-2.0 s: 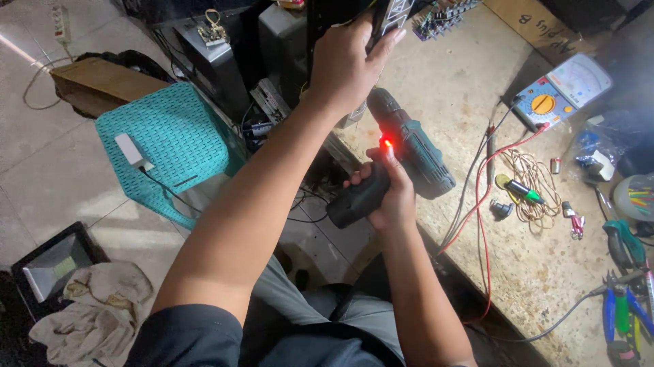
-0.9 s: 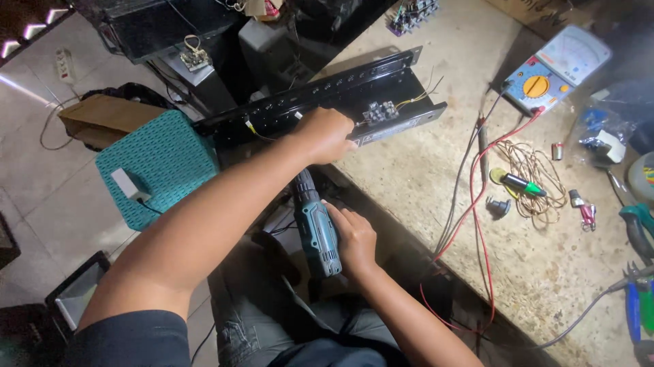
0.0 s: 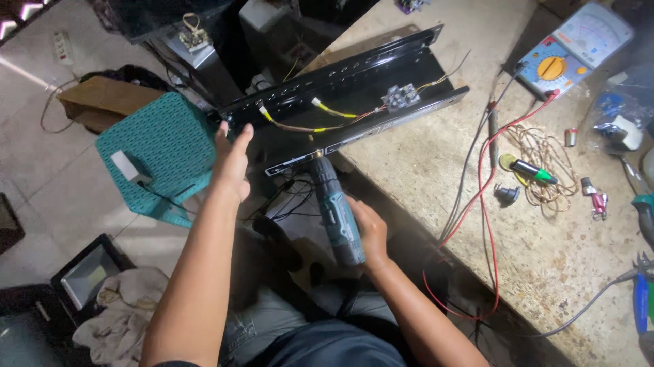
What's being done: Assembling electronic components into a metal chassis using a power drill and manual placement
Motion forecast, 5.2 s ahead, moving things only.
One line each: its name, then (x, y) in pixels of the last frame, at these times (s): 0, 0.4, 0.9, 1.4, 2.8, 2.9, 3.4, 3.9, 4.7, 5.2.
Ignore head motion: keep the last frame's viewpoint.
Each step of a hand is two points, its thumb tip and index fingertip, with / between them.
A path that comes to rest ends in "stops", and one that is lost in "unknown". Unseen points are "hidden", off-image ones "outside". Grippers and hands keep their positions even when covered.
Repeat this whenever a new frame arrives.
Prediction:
teal cordless drill: (338, 214) (340, 212) (343, 211) (353, 210) (355, 209) (354, 210) (357, 216) (430, 225) (413, 240) (378, 244)
left hand: (248, 122)/(219, 125) (272, 144)/(250, 154) (294, 141)/(288, 155) (299, 145)/(287, 157) (302, 147)/(292, 155) (303, 149)/(293, 155) (301, 146)/(294, 154) (298, 195)/(319, 196) (326, 207)/(312, 180) (310, 154)/(300, 133)
right hand: (338, 218)/(343, 198) (338, 218)/(342, 196) (340, 216)/(343, 202) (325, 216)/(335, 210) (336, 215)/(335, 211) (326, 218)/(332, 216) (328, 226)/(333, 221) (421, 237)/(384, 231) (368, 250)/(375, 224) (346, 257)/(351, 235)

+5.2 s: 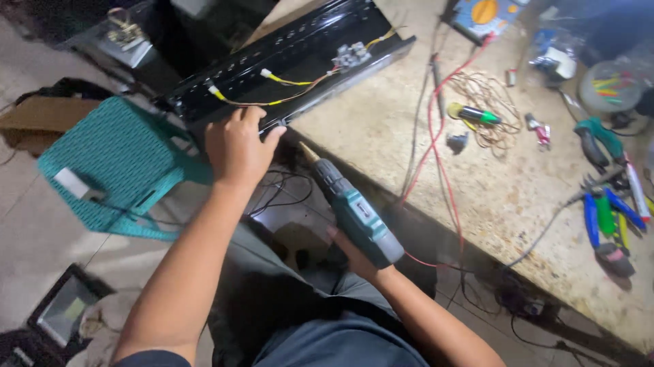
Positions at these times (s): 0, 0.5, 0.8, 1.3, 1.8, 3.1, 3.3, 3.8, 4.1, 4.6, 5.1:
teal cordless drill: (357, 214) (565, 240) (530, 210) (517, 195) (529, 208) stops
black metal chassis: (289, 76) (305, 90) stops
small black connector socket: (457, 141) (480, 151) (469, 152) (367, 183) (325, 179) (299, 171) (252, 102) hidden hidden hidden (284, 119)
left hand: (278, 138)/(264, 118) (460, 158)/(473, 136) (458, 159)/(466, 146) (348, 189)/(363, 175) (315, 179)/(326, 182) (293, 167)/(296, 155) (250, 108)/(255, 96) (276, 124)/(287, 119) (280, 122)/(288, 117) (280, 121)/(286, 116) (275, 114)/(283, 113)
right hand: (329, 232)/(331, 211) (529, 268)/(545, 250) (518, 239)/(562, 207) (507, 235)/(554, 195) (371, 228)/(374, 204) (306, 201)/(312, 177) (324, 212)/(322, 193) (333, 241)/(332, 226) (329, 242)/(328, 228) (332, 246)/(330, 233) (342, 257)/(339, 242)

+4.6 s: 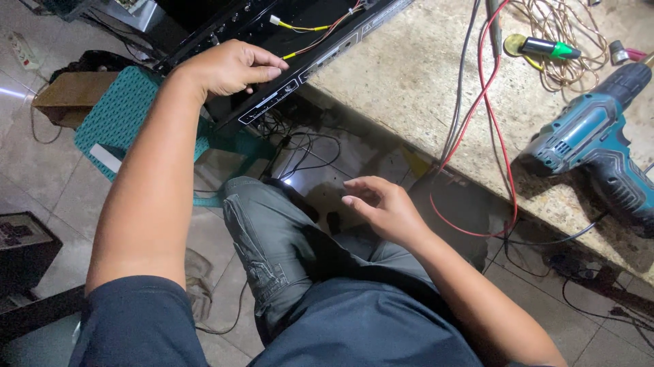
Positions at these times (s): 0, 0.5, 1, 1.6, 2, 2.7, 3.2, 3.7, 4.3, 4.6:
teal cordless drill: (587, 131) (587, 131) (587, 131) (585, 124) (590, 213) (332, 151) (312, 136) (326, 137) (328, 145) (330, 152)
black metal chassis: (291, 35) (291, 35) (291, 35) (275, 26) (285, 29) (290, 15) (281, 16) (275, 19) (259, 23) (254, 25)
small black connector socket: hidden (277, 69) (383, 93) (405, 109) stops
left hand: (276, 74)/(283, 68) (268, 67)/(278, 65) (383, 85)/(379, 84) (347, 57)/(323, 36) (267, 123)/(247, 89) (262, 85)/(262, 85) (258, 83)/(262, 90) (262, 86)/(265, 95) (262, 90)/(268, 101) (265, 94)/(269, 107)
right hand: (348, 202)/(345, 189) (359, 212)/(356, 197) (568, 188)/(614, 137) (572, 169)/(620, 117) (525, 247)/(520, 235) (328, 166)/(340, 168) (315, 158)/(320, 157) (318, 160)/(323, 156) (328, 162)/(337, 154) (337, 170)/(346, 170)

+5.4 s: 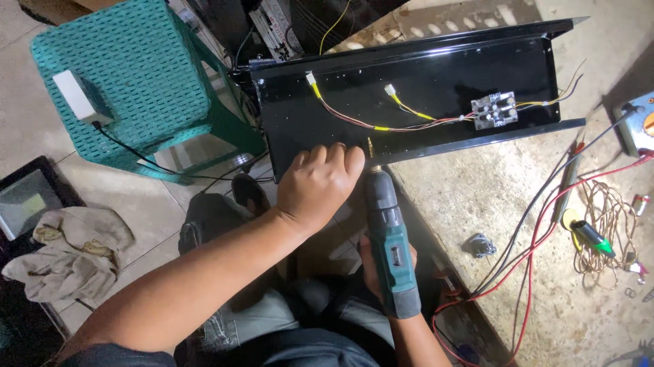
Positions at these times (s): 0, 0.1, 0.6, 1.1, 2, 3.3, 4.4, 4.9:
teal cordless drill: (393, 253) (396, 248) (397, 247) (398, 248) (397, 248) (442, 238) (407, 230) (392, 228)
black metal chassis: (409, 102) (409, 100) (414, 101) (415, 104) (414, 105) (432, 109) stops
left hand: (354, 150)/(344, 163) (354, 148)/(345, 161) (352, 146)/(344, 163) (354, 148)/(345, 164) (355, 150)/(346, 163) (380, 162)/(392, 157) (346, 224)/(341, 220) (344, 216)/(347, 219)
right hand: (361, 236)/(371, 238) (361, 238)/(371, 241) (360, 238)/(366, 232) (362, 242)/(366, 237) (360, 242)/(365, 240) (390, 240)/(389, 220) (354, 241)/(366, 209) (346, 246)/(352, 223)

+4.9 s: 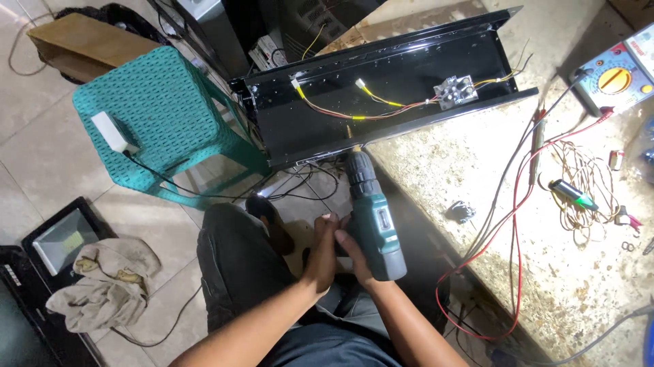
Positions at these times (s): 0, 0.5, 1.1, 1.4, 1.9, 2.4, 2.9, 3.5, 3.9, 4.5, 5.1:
teal cordless drill: (377, 218) (373, 213) (379, 211) (377, 212) (381, 211) (383, 211) (387, 212) (388, 210) (386, 214) (402, 249) (408, 234)
black metal chassis: (382, 95) (382, 95) (380, 91) (381, 90) (378, 89) (378, 91) (378, 90) (379, 86) (377, 87) (384, 112) (397, 87)
left hand: (334, 213)/(340, 220) (336, 214)/(346, 221) (317, 137)/(317, 136) (319, 130)/(316, 144) (322, 129)/(317, 144) (325, 134)/(321, 145) (324, 132)/(322, 146) (321, 132)/(322, 147) (328, 126)/(328, 134) (289, 233)/(310, 205) (328, 154)/(331, 121)
right hand: (335, 234)/(339, 214) (341, 227)/(338, 223) (345, 221)/(348, 205) (345, 217)/(348, 209) (346, 219)/(352, 210) (349, 219)/(351, 208) (350, 218)/(355, 211) (350, 220)/(345, 224) (348, 224)/(336, 226) (373, 257)/(357, 253) (369, 248)/(362, 247)

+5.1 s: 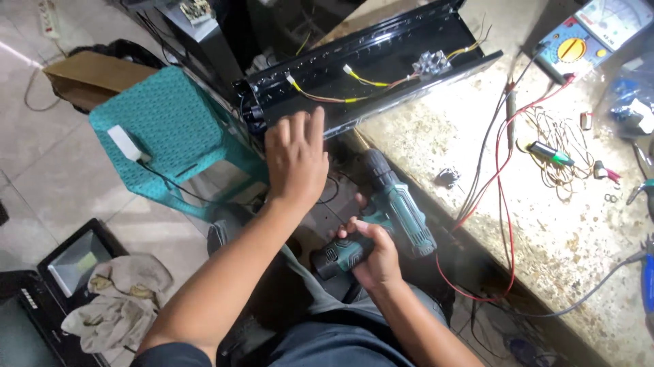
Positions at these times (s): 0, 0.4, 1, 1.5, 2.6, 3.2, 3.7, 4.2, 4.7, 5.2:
teal cordless drill: (396, 208) (388, 192) (379, 186) (381, 186) (381, 187) (376, 188) (380, 187) (407, 240) (534, 264) (532, 256)
black metal chassis: (370, 77) (369, 77) (368, 78) (367, 75) (367, 81) (370, 82) (372, 83) (371, 78) (350, 81) (350, 81)
small black connector socket: (447, 178) (447, 178) (447, 178) (447, 178) (447, 178) (447, 178) (447, 178) (447, 178) (431, 171) (352, 89)
left hand: (320, 147)/(319, 114) (321, 120)/(322, 128) (320, 123)/(324, 131) (319, 125)/(324, 134) (318, 127)/(323, 135) (321, 128)/(325, 135) (318, 126)/(322, 133) (316, 123)/(317, 125) (427, 186)/(437, 155) (342, 79)/(339, 81)
right hand: (363, 224)/(357, 225) (351, 204)/(343, 209) (346, 191)/(338, 196) (344, 197)/(336, 204) (344, 205)/(345, 195) (337, 202)/(339, 194) (347, 206)/(346, 198) (369, 254)/(371, 224) (484, 264)/(478, 248) (498, 258)/(491, 226)

